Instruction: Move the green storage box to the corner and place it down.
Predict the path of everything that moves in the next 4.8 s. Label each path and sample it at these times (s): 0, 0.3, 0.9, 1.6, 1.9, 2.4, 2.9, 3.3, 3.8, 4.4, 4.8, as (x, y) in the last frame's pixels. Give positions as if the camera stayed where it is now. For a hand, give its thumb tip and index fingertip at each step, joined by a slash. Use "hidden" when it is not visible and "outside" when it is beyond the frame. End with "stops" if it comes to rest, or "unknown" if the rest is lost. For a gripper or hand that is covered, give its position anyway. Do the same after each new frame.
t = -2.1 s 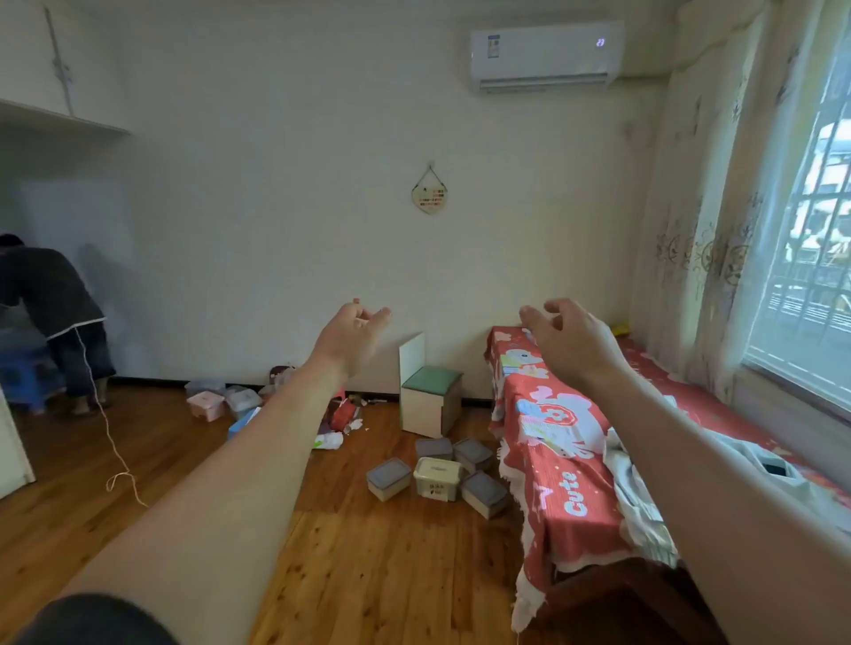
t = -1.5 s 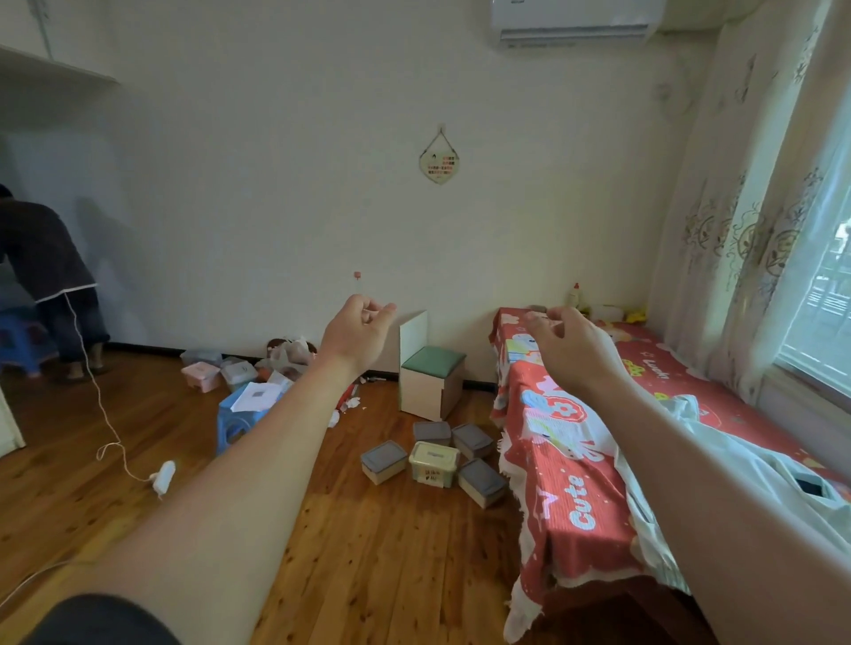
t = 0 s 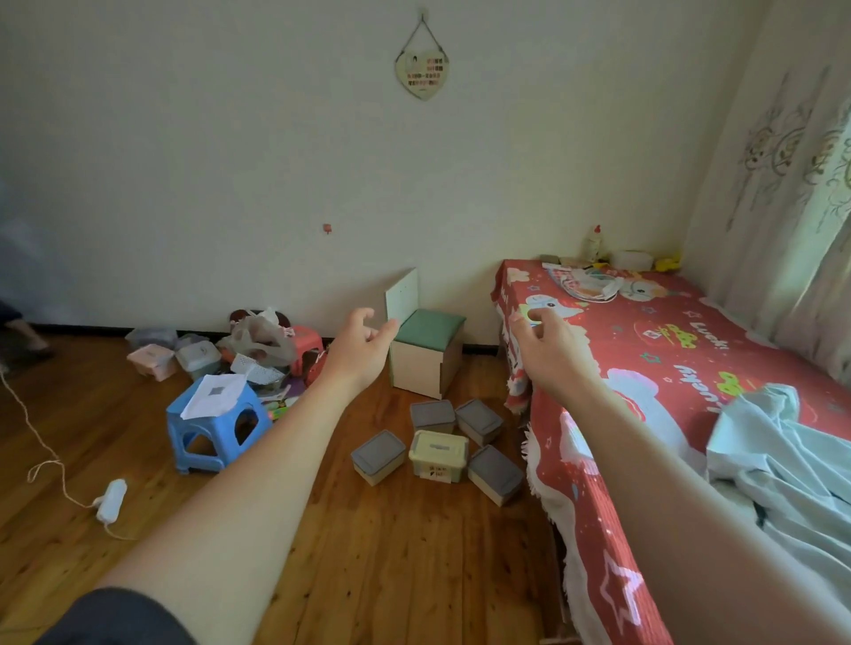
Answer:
left hand: (394, 317)/(374, 309) (437, 304)/(423, 305) (417, 297)/(415, 313) (388, 296)/(387, 307) (393, 299)/(391, 309) (422, 303)/(418, 311) (434, 314)/(429, 322) (427, 329)/(423, 336) (417, 358)/(412, 363) (419, 405)/(413, 407) (423, 429)/(412, 428)
right hand: (516, 312)/(529, 309) (541, 292)/(547, 295) (497, 294)/(505, 298) (449, 287)/(462, 291) (450, 290)/(462, 294) (469, 293)/(478, 297) (476, 303)/(483, 309) (469, 323)/(477, 330) (460, 356)/(469, 362) (461, 404)/(470, 408) (458, 431)/(470, 431)

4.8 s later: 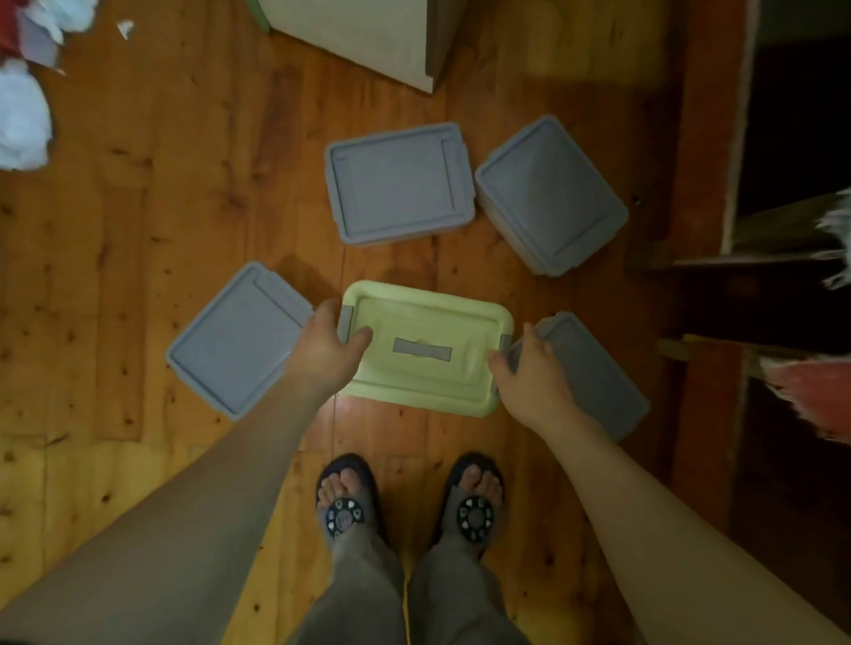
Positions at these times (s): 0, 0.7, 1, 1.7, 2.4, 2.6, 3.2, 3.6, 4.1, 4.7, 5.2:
green-lidded storage box: (423, 348) (424, 350) (421, 346) (422, 234) hidden hidden hidden hidden hidden hidden hidden
left hand: (368, 324)/(333, 296) (372, 334)/(341, 292) (367, 329)/(329, 284) (273, 166)/(173, 68) unknown
right hand: (490, 345)/(529, 317) (473, 351)/(520, 316) (474, 345)/(522, 303) (571, 181)/(679, 95) unknown

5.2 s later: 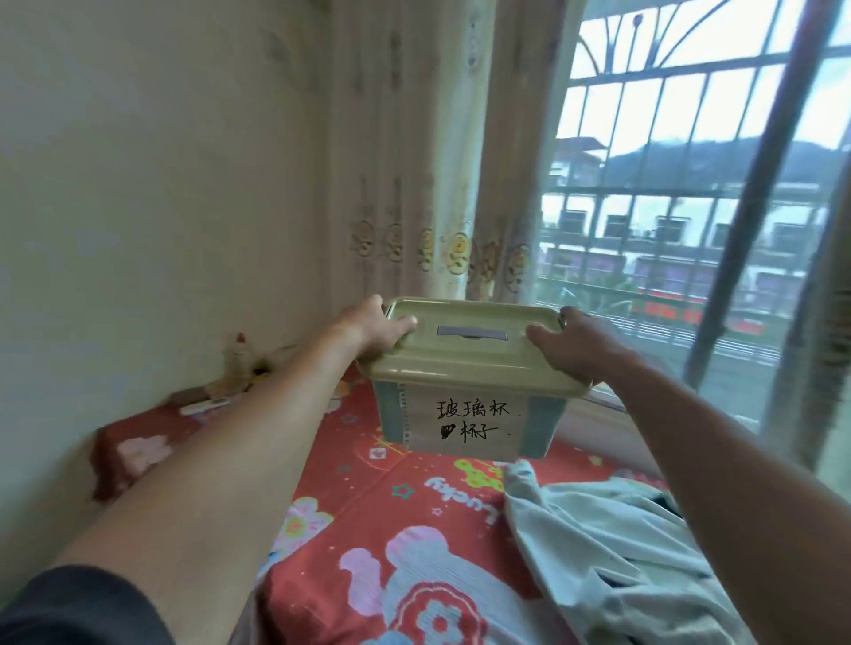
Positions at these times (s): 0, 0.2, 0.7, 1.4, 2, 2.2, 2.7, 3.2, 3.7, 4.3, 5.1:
green-lidded storage box: (471, 376) (559, 393) (810, 487) outside hidden hidden hidden hidden hidden hidden hidden
left hand: (418, 317)/(386, 309) (510, 324)/(478, 317) (740, 384)/(702, 374) outside unknown
right hand: (527, 322)/(557, 319) (627, 341)/(666, 337) outside unknown

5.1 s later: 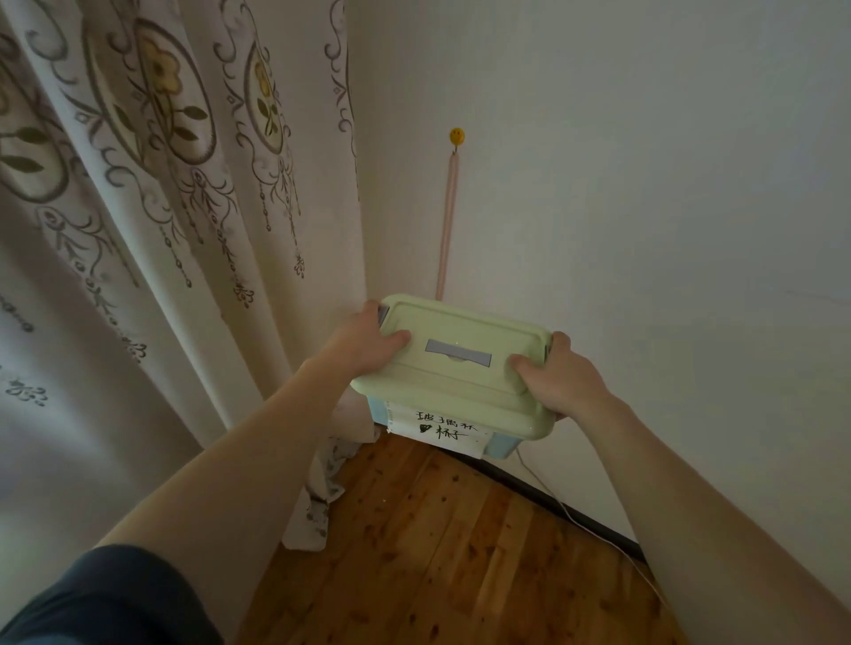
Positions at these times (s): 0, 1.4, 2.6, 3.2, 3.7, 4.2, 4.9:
green-lidded storage box: (453, 374) (432, 348) (413, 444) (410, 454) (412, 451) stops
left hand: (409, 328)/(379, 305) (403, 332)/(391, 312) (396, 430)/(390, 411) (395, 442)/(391, 423) (396, 438)/(393, 421) (396, 436)/(392, 420) (397, 428)/(389, 413)
right hand: (513, 355)/(544, 342) (462, 347)/(484, 341) (436, 444)/(456, 437) (429, 456)/(448, 450) (431, 455)/(448, 449) (432, 452)/(451, 446) (434, 448)/(452, 443)

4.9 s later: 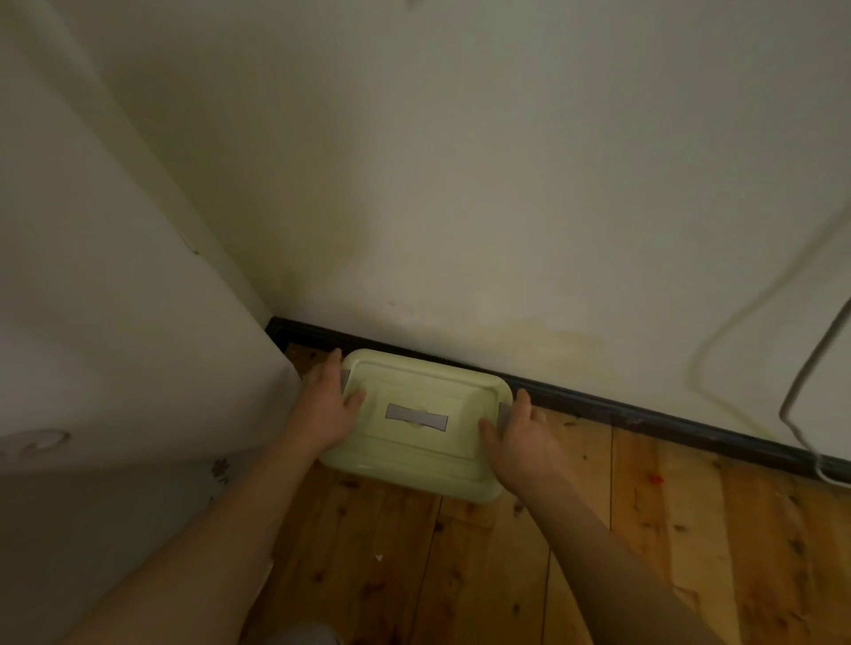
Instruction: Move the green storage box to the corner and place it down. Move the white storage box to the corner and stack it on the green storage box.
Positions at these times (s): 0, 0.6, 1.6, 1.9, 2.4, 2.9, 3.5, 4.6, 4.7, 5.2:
left hand: (363, 384)/(333, 347) (321, 189)/(285, 191) unknown
right hand: (483, 415)/(523, 386) (609, 221)/(659, 199) unknown

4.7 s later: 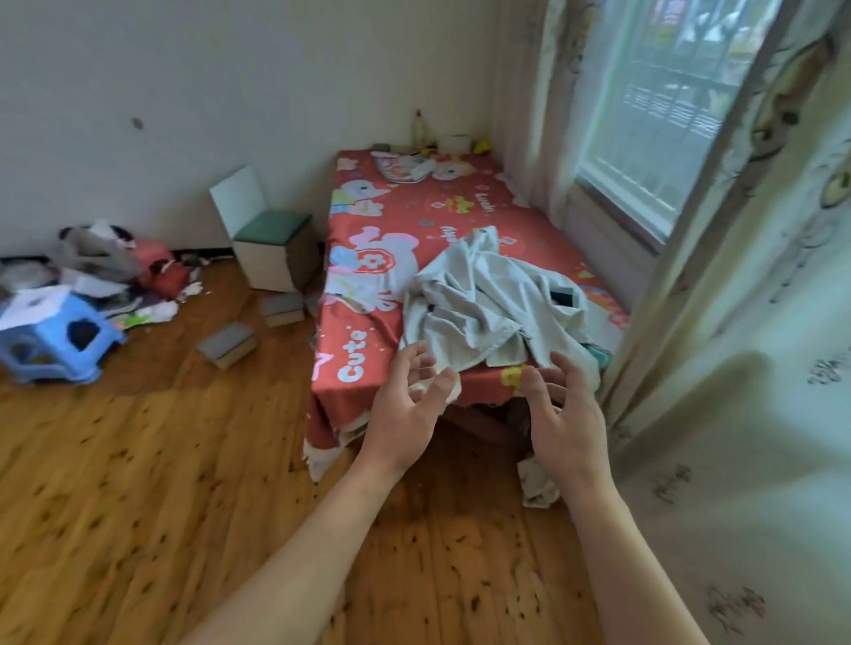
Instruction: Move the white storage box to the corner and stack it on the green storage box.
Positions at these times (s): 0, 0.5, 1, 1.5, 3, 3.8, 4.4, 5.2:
left hand: (450, 366)/(431, 339) (339, 365)/(318, 349) (193, 337)/(179, 325) (109, 300)/(105, 292) (105, 217)/(101, 217) (89, 190)/(89, 192) (140, 190)/(134, 190) (137, 196)/(131, 201)
right hand: (530, 369)/(551, 348) (409, 349)/(426, 327) (270, 314)/(291, 295) (195, 287)/(219, 273) (167, 212)/(189, 209) (147, 189)/(169, 188) (183, 178)/(199, 179) (179, 182)/(193, 187)

